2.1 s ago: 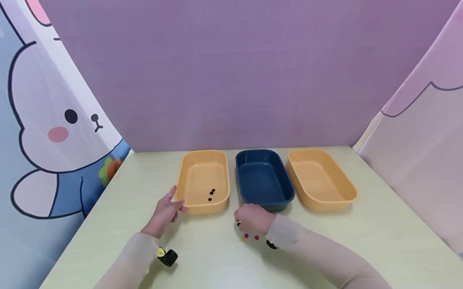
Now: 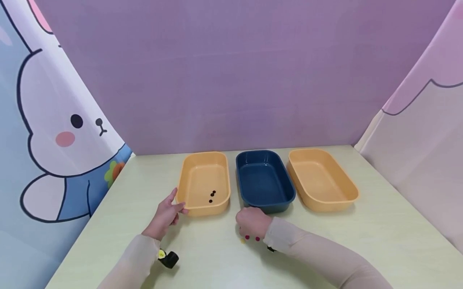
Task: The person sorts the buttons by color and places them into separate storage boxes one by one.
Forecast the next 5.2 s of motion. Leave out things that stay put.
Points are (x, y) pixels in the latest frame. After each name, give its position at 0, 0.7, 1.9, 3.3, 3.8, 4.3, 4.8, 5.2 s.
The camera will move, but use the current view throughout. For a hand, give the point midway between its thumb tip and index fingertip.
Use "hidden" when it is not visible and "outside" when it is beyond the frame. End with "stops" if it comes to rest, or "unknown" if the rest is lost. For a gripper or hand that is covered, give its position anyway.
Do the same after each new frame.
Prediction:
small black button: hidden hidden (228, 212) (220, 199) (218, 196) (213, 194) (206, 191) (201, 188)
right hand: (244, 231) (243, 237) (227, 215) (217, 201) (216, 198) (211, 196) (204, 194) (201, 191)

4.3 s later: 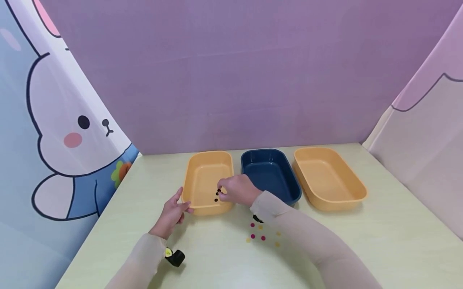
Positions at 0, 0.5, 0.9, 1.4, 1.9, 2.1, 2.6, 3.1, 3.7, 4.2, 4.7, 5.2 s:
small black button: (219, 190) (212, 188) (208, 185) (206, 185) (215, 191) stops
right hand: (218, 193) (211, 191) (207, 187) (207, 188) (210, 183) (214, 186) (229, 198) (251, 206) (267, 222) (277, 232) (280, 232) (276, 231)

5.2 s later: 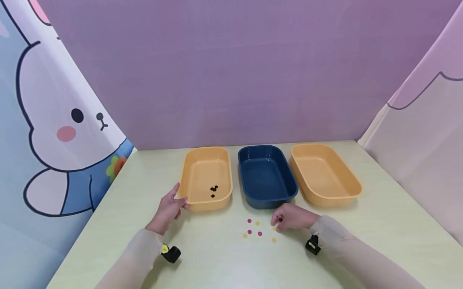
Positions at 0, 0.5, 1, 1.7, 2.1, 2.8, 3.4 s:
right hand: (273, 230) (272, 230) (271, 231) (271, 231) (273, 230) (276, 228) (279, 221)

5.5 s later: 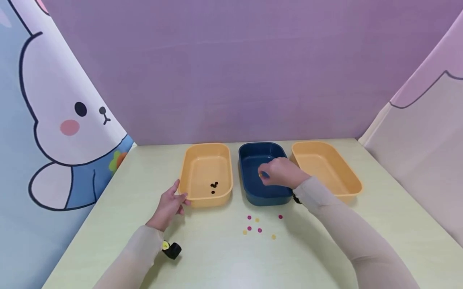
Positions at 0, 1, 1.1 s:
small yellow button: (260, 174) (252, 160) (252, 159)
right hand: (261, 177) (252, 160) (252, 160)

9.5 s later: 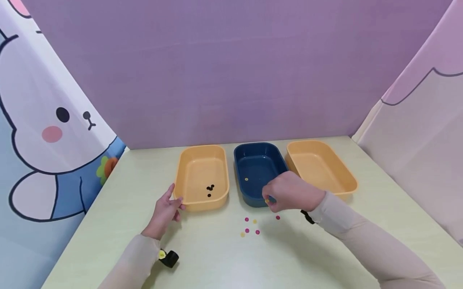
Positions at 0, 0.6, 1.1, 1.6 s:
small yellow button: (267, 201) (263, 195) (261, 191) (264, 189)
right hand: (268, 204) (263, 197) (262, 194) (265, 191)

